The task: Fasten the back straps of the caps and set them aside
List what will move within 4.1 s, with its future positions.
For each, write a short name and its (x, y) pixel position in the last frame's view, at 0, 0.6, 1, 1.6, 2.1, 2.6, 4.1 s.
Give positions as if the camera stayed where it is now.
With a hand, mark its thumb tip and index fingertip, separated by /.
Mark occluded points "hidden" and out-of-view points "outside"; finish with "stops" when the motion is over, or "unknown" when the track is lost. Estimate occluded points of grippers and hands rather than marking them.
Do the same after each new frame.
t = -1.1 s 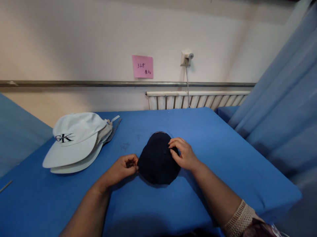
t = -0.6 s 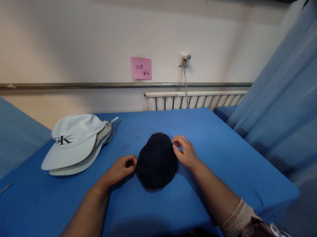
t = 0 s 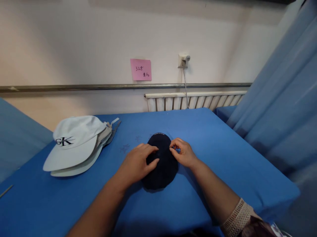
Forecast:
navy baseball cap: (160, 163) (154, 171) (158, 178) (140, 162) (138, 163) (134, 162) (166, 157)
left hand: (156, 160)/(158, 153) (149, 157)/(155, 156) (159, 152)/(164, 152) (129, 144)/(133, 143) (127, 152)/(127, 148) (119, 147)/(118, 144) (155, 135)/(157, 132)
right hand: (172, 149)/(170, 149) (174, 147)/(174, 148) (185, 138)/(183, 138) (173, 145)/(172, 143) (164, 156)/(163, 153) (163, 159)/(163, 154) (170, 141)/(169, 137)

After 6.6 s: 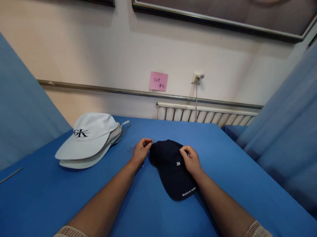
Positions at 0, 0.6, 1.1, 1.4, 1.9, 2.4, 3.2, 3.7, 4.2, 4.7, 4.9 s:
navy baseball cap: (172, 168) (174, 168) (175, 167) (176, 167) (177, 167) (177, 167) (178, 170) (179, 170) (181, 172) (187, 180) (186, 179)
left hand: (152, 142)/(152, 142) (160, 147)/(160, 144) (160, 147)/(160, 147) (164, 149)/(164, 150) (164, 149)/(164, 149) (168, 149)/(168, 150) (167, 150)/(167, 151) (164, 149)/(164, 149) (166, 148)/(164, 151) (172, 156)/(169, 161) (164, 148)/(164, 146)
right hand: (181, 149)/(181, 153) (180, 150)/(180, 154) (188, 143)/(186, 147) (184, 149)/(182, 143) (185, 150)/(180, 147) (181, 154)/(179, 149) (185, 155)/(183, 156) (191, 145)/(191, 144) (192, 143)/(190, 146) (190, 147)/(189, 148) (191, 147)/(190, 148)

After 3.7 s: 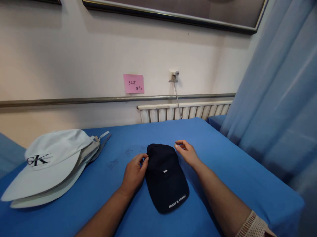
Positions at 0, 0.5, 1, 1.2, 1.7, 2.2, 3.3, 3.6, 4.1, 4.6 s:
navy baseball cap: (166, 177) (167, 179) (173, 187) (173, 185) (170, 185) (171, 185) (172, 182) (171, 181) (171, 182) (170, 173)
left hand: (147, 158)/(148, 157) (148, 156)/(147, 160) (153, 164)/(152, 170) (145, 157)/(147, 155) (149, 155)/(148, 155) (149, 161)/(153, 158) (156, 155)/(164, 150) (155, 152)/(160, 153) (155, 153)/(161, 151) (158, 143)/(163, 142)
right hand: (175, 147)/(175, 145) (175, 145)/(175, 148) (173, 150)/(173, 150) (174, 150)/(174, 151) (173, 150)/(173, 150) (173, 150)/(173, 150) (177, 143)/(175, 147) (179, 143)/(177, 146) (177, 144)/(176, 147) (185, 142)/(183, 144)

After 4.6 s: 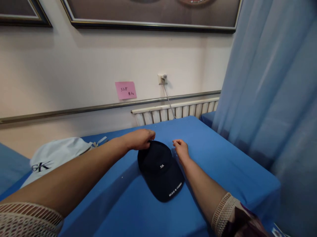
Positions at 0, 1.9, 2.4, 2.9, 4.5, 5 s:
navy baseball cap: (159, 170) (183, 119) (183, 120) stops
white CK baseball cap: (54, 156) (54, 156) (54, 156) (54, 156) (42, 167) (57, 143)
left hand: (146, 143)/(152, 142) (141, 165)/(143, 168) unknown
right hand: (174, 141)/(173, 142) (193, 120)/(193, 120) unknown

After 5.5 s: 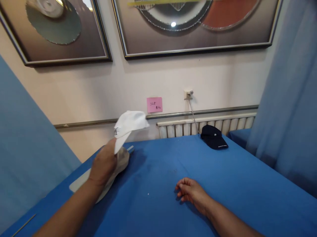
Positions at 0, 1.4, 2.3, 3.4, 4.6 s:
white CK baseball cap: (129, 126) (172, 163) (172, 163) (170, 164) (169, 165)
left hand: (124, 150)/(124, 139) (159, 167)/(157, 158) (186, 200)/(189, 195) (176, 177)/(177, 182) (180, 184)/(176, 192)
right hand: (178, 182)/(179, 186) (182, 179)/(183, 176) (189, 183)/(188, 179) (187, 190)/(181, 185) (184, 186)/(183, 183)

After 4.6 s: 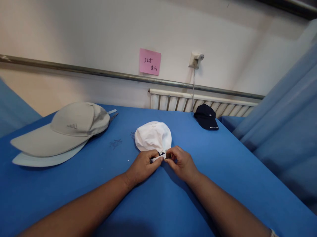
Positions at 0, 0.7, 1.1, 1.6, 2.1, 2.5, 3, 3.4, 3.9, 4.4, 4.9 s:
left hand: (163, 158)/(157, 165) (164, 158)/(161, 161) (163, 158)/(163, 158) (160, 156)/(162, 154) (162, 157)/(162, 156) (163, 158)/(163, 158) (162, 157)/(163, 156) (160, 157)/(163, 154) (167, 159)/(167, 154) (166, 158)/(163, 151) (165, 154)/(161, 150)
right hand: (167, 160)/(166, 157) (169, 159)/(167, 155) (167, 160)/(166, 157) (170, 156)/(169, 152) (168, 158)/(166, 155) (167, 159)/(165, 156) (167, 158)/(166, 155) (167, 156)/(167, 153) (168, 155)/(168, 151) (168, 157)/(164, 152) (167, 156)/(164, 150)

